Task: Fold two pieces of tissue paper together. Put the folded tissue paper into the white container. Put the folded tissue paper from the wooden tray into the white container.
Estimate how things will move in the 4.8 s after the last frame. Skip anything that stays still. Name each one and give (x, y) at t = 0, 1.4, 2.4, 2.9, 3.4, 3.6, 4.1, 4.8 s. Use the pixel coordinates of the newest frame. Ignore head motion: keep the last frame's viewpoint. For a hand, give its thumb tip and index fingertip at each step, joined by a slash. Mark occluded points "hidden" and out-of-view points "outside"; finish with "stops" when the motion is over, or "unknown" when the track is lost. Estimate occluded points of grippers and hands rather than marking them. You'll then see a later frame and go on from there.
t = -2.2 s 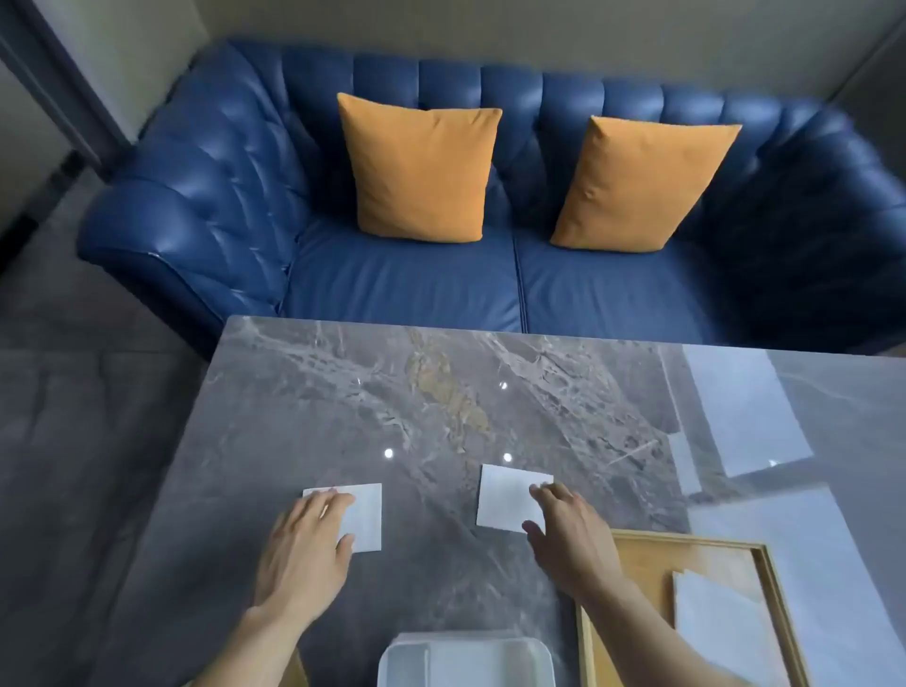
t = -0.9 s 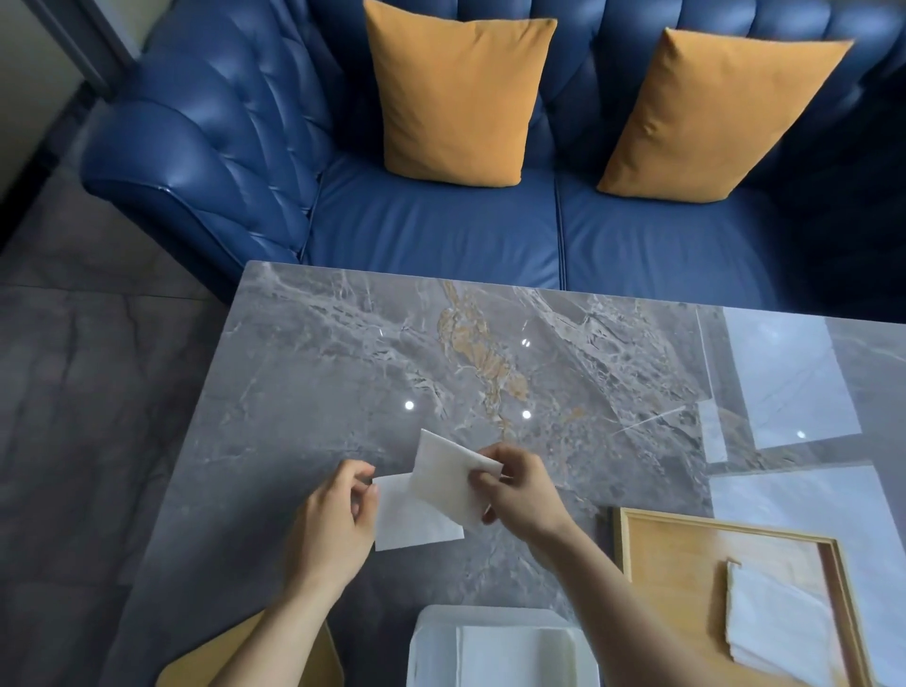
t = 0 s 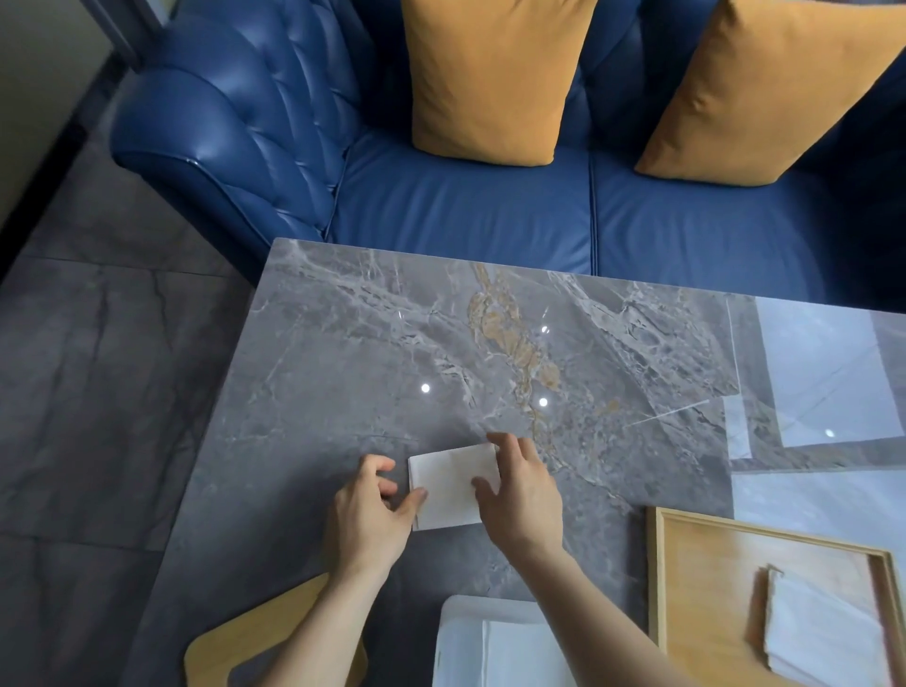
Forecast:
white tissue sheet: (453, 490) (574, 626) outside outside outside outside hidden hidden
white tissue sheet: (454, 486) (576, 625) outside outside (545, 681) stops
left hand: (425, 488)/(394, 468) (535, 615)/(524, 614) (502, 669)/(494, 672) outside/(512, 660) outside outside/(501, 686) outside (830, 667)/(804, 634)
right hand: (480, 476)/(491, 435) (619, 592)/(635, 628) (594, 675)/(606, 675) outside/(596, 679) outside/(590, 678) outside/(590, 674) outside (895, 681)/(894, 661)

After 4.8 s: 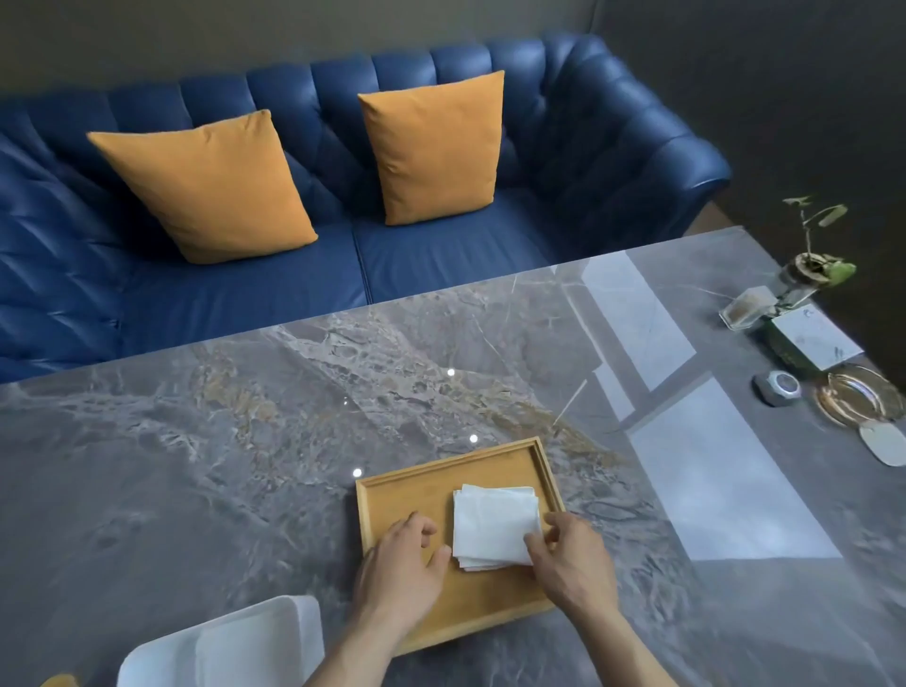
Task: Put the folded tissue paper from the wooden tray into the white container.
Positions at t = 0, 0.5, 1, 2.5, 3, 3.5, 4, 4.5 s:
stack of folded white tissues: (495, 527) (493, 529) (494, 532) (275, 611) (223, 673) (223, 686) (230, 680) (237, 671)
left hand: (449, 540)/(439, 525) (462, 524)/(456, 543) (474, 546)/(449, 526) (236, 635)/(236, 609) (184, 686)/(164, 671) (188, 682)/(164, 686) outside/(193, 659) outside/(212, 631)
right hand: (529, 531)/(545, 517) (530, 516)/(534, 512) (536, 519)/(538, 512) (309, 594)/(316, 601) (252, 643)/(277, 626) (281, 683)/(272, 668) outside/(276, 670) outside/(278, 656)

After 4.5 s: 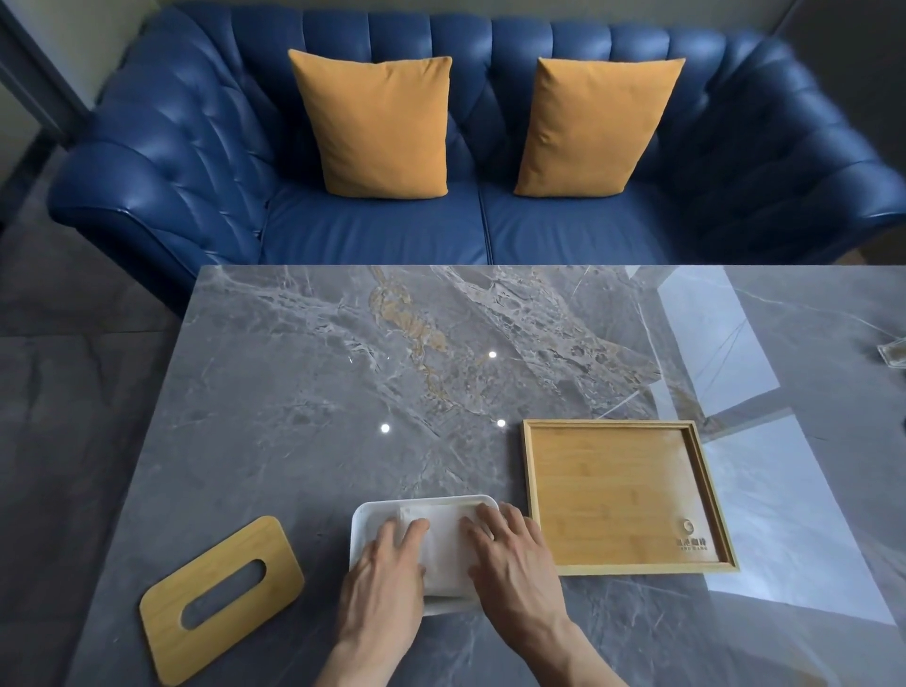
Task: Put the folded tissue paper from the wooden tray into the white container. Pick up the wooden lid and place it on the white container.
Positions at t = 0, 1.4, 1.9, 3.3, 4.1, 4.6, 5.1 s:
slotted wooden lid: (222, 596) (222, 596) (222, 596) (209, 601) (207, 548) (392, 507) (424, 552)
left hand: (420, 556)/(425, 510) (428, 568)/(423, 518) (426, 563)/(421, 519) (155, 638)/(119, 640) (153, 571)/(118, 584) (342, 505)/(306, 499) (375, 546)/(345, 539)
right hand: (482, 584)/(468, 546) (482, 593)/(468, 548) (486, 592)/(472, 554) (246, 565)/(271, 545) (258, 509)/(277, 496) (437, 497)/(463, 480) (468, 543)/(495, 525)

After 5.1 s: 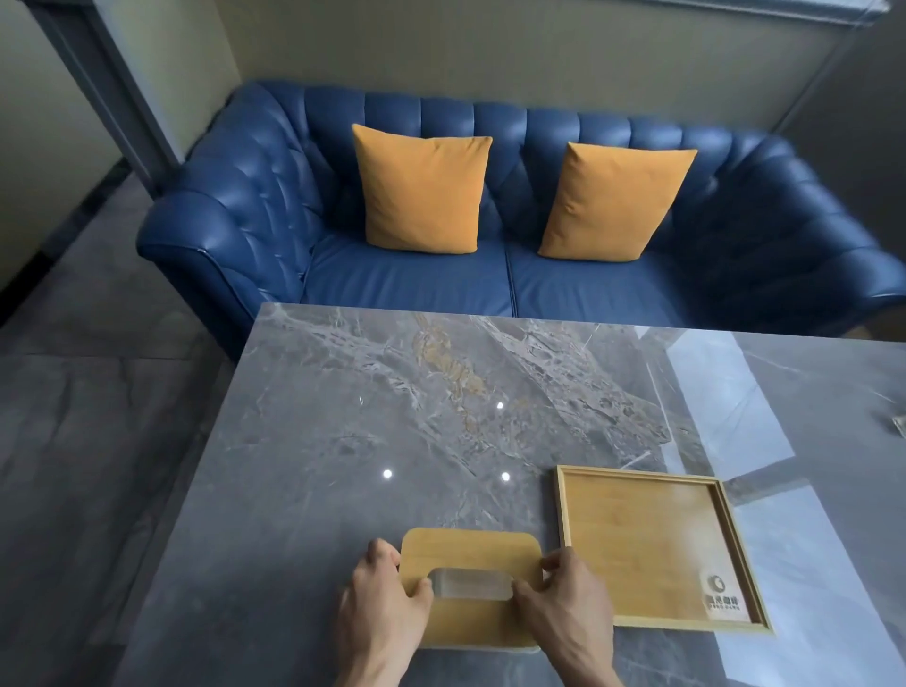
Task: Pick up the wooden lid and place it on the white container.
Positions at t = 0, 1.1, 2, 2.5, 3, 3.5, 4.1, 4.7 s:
left hand: (428, 574)/(400, 565) (421, 550)/(391, 547) (409, 514)/(414, 536) (404, 518)/(413, 534) (424, 514)/(418, 537) (409, 514)/(419, 536) (424, 505)/(419, 525) (423, 503)/(420, 526)
right hand: (514, 579)/(538, 563) (529, 548)/(547, 556) (534, 515)/(518, 545) (538, 522)/(520, 545) (535, 516)/(521, 539) (535, 518)/(528, 549) (532, 509)/(522, 540) (533, 510)/(521, 541)

